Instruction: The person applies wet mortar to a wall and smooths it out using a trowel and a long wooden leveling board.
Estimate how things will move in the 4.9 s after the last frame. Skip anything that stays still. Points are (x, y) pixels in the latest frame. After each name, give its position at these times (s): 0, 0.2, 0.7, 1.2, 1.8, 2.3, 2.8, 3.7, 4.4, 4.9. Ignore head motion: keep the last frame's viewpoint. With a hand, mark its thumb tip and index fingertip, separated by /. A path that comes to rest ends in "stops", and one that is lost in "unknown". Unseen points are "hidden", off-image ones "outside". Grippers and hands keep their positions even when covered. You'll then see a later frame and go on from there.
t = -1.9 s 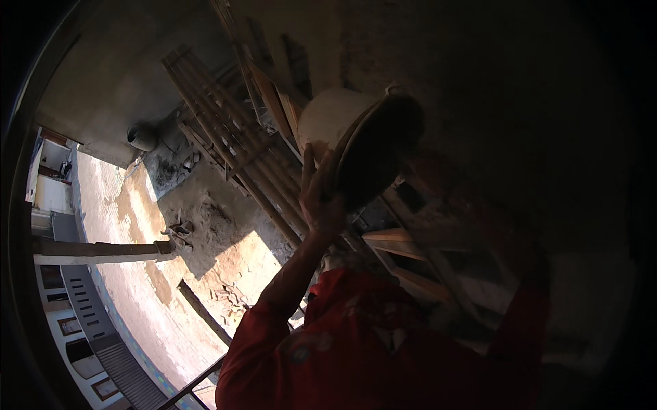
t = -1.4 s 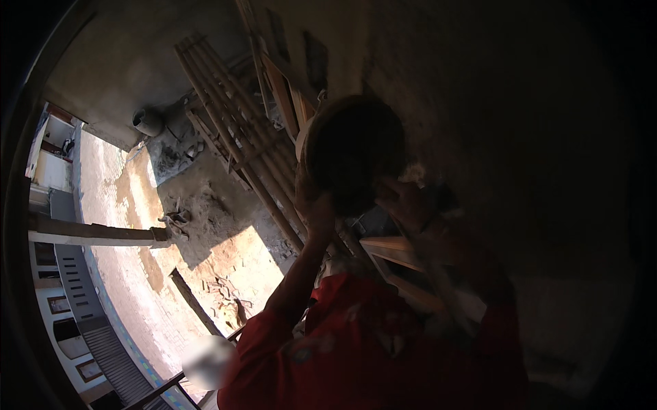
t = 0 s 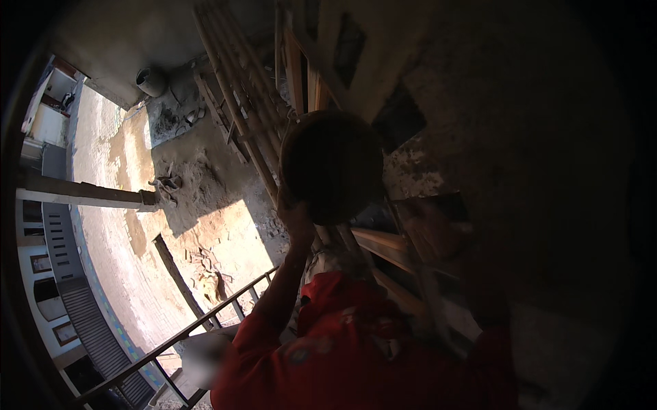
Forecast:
mortar bucket: (332, 167) (350, 161) (380, 152) (402, 160) (410, 165) (431, 162) (446, 157) (427, 164) (387, 149) (342, 146)
wooden-handled trowel: hidden (370, 222) (371, 176) (394, 178) (420, 180) hidden hidden hidden (418, 211) (417, 199)
left hand: (305, 201)/(288, 180) (324, 196)/(306, 174) (337, 189)/(326, 156) (365, 191)/(353, 150) (366, 189)/(360, 148) (386, 190)/(393, 152) (393, 190)/(405, 155) (377, 191)/(387, 143) (358, 158)/(345, 129) (323, 165)/(319, 159)
right hand: (405, 219)/(399, 212) (380, 214)/(370, 219) (373, 199)/(369, 181) (440, 193)/(439, 173) (447, 195)/(438, 174) (448, 206)/(448, 193) (471, 191)/(471, 178) (467, 206)/(462, 187) (435, 223)/(422, 211) (437, 228)/(434, 212)

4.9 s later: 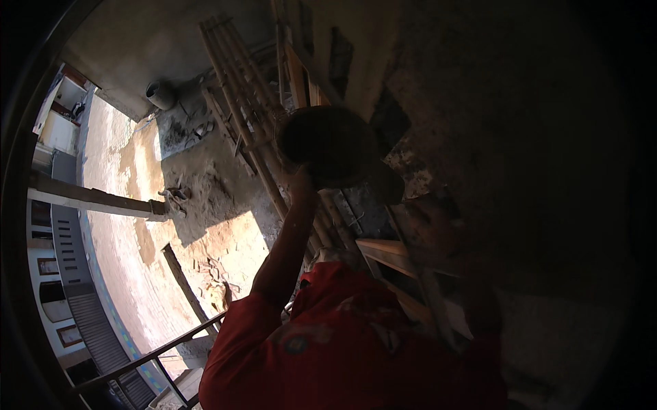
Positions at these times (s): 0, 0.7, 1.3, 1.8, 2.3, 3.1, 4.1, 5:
mortar bucket: (326, 147) (318, 167) (281, 197) (303, 189) (288, 222) (275, 252) (266, 249) (297, 175)
wooden-handled trowel: (390, 189) (393, 182) (462, 176) hidden hidden hidden hidden (316, 189)
left hand: (309, 164)/(307, 159) (306, 179)/(293, 173) (270, 210)/(255, 202) (299, 211)/(297, 204) (286, 234)/(283, 233) (280, 275)/(271, 273) (271, 275)/(266, 274) (287, 195)/(284, 195)
right hand: (411, 215)/(408, 200) (412, 223)/(417, 200) (462, 168)/(461, 162) (432, 242)/(437, 230) (408, 277)/(410, 270) (412, 312)/(414, 308) (412, 318)/(412, 315) (311, 178)/(312, 171)

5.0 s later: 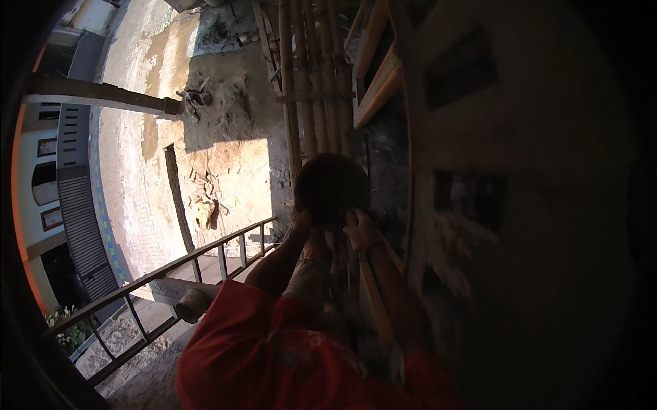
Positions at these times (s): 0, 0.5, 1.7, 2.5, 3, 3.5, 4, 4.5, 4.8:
mortar bucket: (332, 190) (314, 154) (313, 146) stops
wooden-handled trowel: (347, 210) (325, 165) stops
long wooden leveling board: hidden hidden outside outside outside outside (420, 386) (450, 319) (455, 309)
left hand: (310, 208)/(306, 201) (316, 180)/(312, 176) (322, 203)/(321, 194) (336, 232)/(334, 220) (320, 272)/(317, 252) (387, 328)/(399, 306) (427, 304)/(429, 306) (471, 286)/(462, 275) (473, 287)/(461, 273)
right hand: (348, 225)/(354, 210) (368, 285)/(371, 282) (355, 336)/(358, 332) outside outside outside outside outside outside/(430, 409)

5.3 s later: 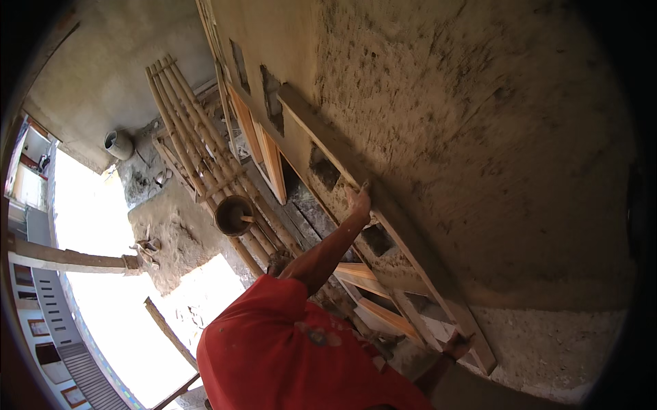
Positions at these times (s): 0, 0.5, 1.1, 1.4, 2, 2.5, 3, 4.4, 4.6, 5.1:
long wooden leveling board: (395, 220) (398, 198) (409, 207) (406, 180) (415, 194) (421, 155) (430, 168) (500, 128) (505, 152) (409, 237)
left hand: (370, 184)/(354, 184) (363, 144)/(350, 147) (381, 162)/(364, 163) (370, 122)/(351, 124) (392, 148)/(368, 149) (382, 86)/(361, 92) (402, 115)/(378, 116) (483, 54)/(443, 47) (494, 90)/(452, 77) (364, 193)/(353, 190)
right hand: (476, 337)/(474, 328) (475, 326)/(472, 316) (483, 338)/(481, 328) (485, 326)/(483, 318) (494, 338)/(492, 327) (503, 324)/(498, 312) (502, 335)/(498, 324) (524, 339)/(524, 331) (519, 349)/(522, 342) (505, 390)/(509, 375)

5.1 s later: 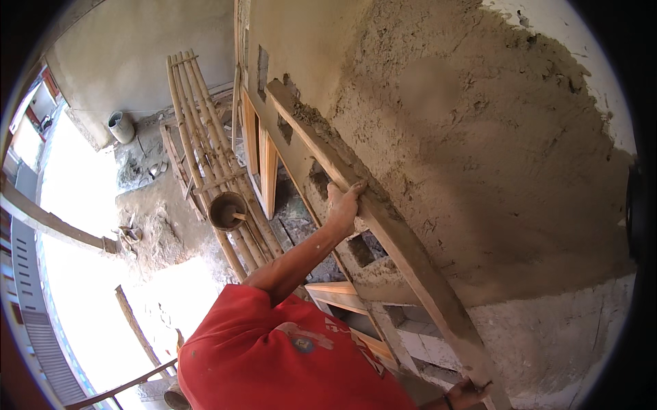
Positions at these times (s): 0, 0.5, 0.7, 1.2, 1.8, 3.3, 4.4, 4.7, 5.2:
long wooden leveling board: (395, 236) (319, 229) (285, 211) (277, 166) (264, 162) (281, 177) (382, 249) (391, 243) (403, 206)
left hand: (362, 183)/(352, 181) (291, 202)/(296, 205) (266, 197)/(274, 200) (235, 195)/(241, 196) (237, 195)/(243, 194) (233, 192)/(245, 190) (365, 215)/(367, 218) (375, 209)/(373, 212) (399, 170)/(387, 170)
right hand: (490, 390)/(492, 377) (541, 359)/(555, 329) (555, 297)/(573, 232) (273, 131)/(293, 94) (262, 112)/(280, 68) (380, 127)/(409, 79) (433, 363)/(447, 368) (437, 353)/(450, 354) (441, 346)/(456, 348)

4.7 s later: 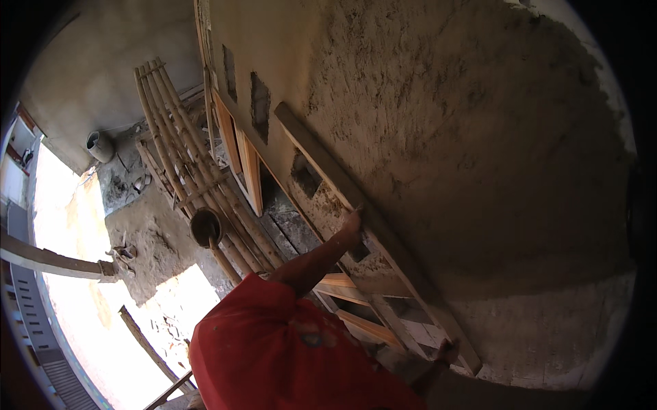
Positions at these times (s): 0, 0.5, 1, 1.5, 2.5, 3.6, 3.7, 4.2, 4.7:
long wooden leveling board: (384, 236) (393, 198) (441, 140) (443, 143) (514, 100) (503, 113) (526, 100) (483, 127) (452, 176)
left hand: (363, 204)/(361, 207) (384, 165)/(371, 165) (425, 75)/(399, 76) (430, 95)/(408, 91) (485, 15)/(452, 14) (488, 41)/(468, 48) (498, 11)/(485, 19) (454, 58)/(451, 68) (423, 118)/(423, 124)
right hand: (444, 340)/(457, 339) (447, 332)/(463, 332) (472, 319)/(486, 321) (479, 326)/(492, 332) (532, 330)/(548, 330) (529, 338)/(542, 336) (546, 330)/(559, 330) (533, 340)/(547, 332) (520, 341)/(535, 339)

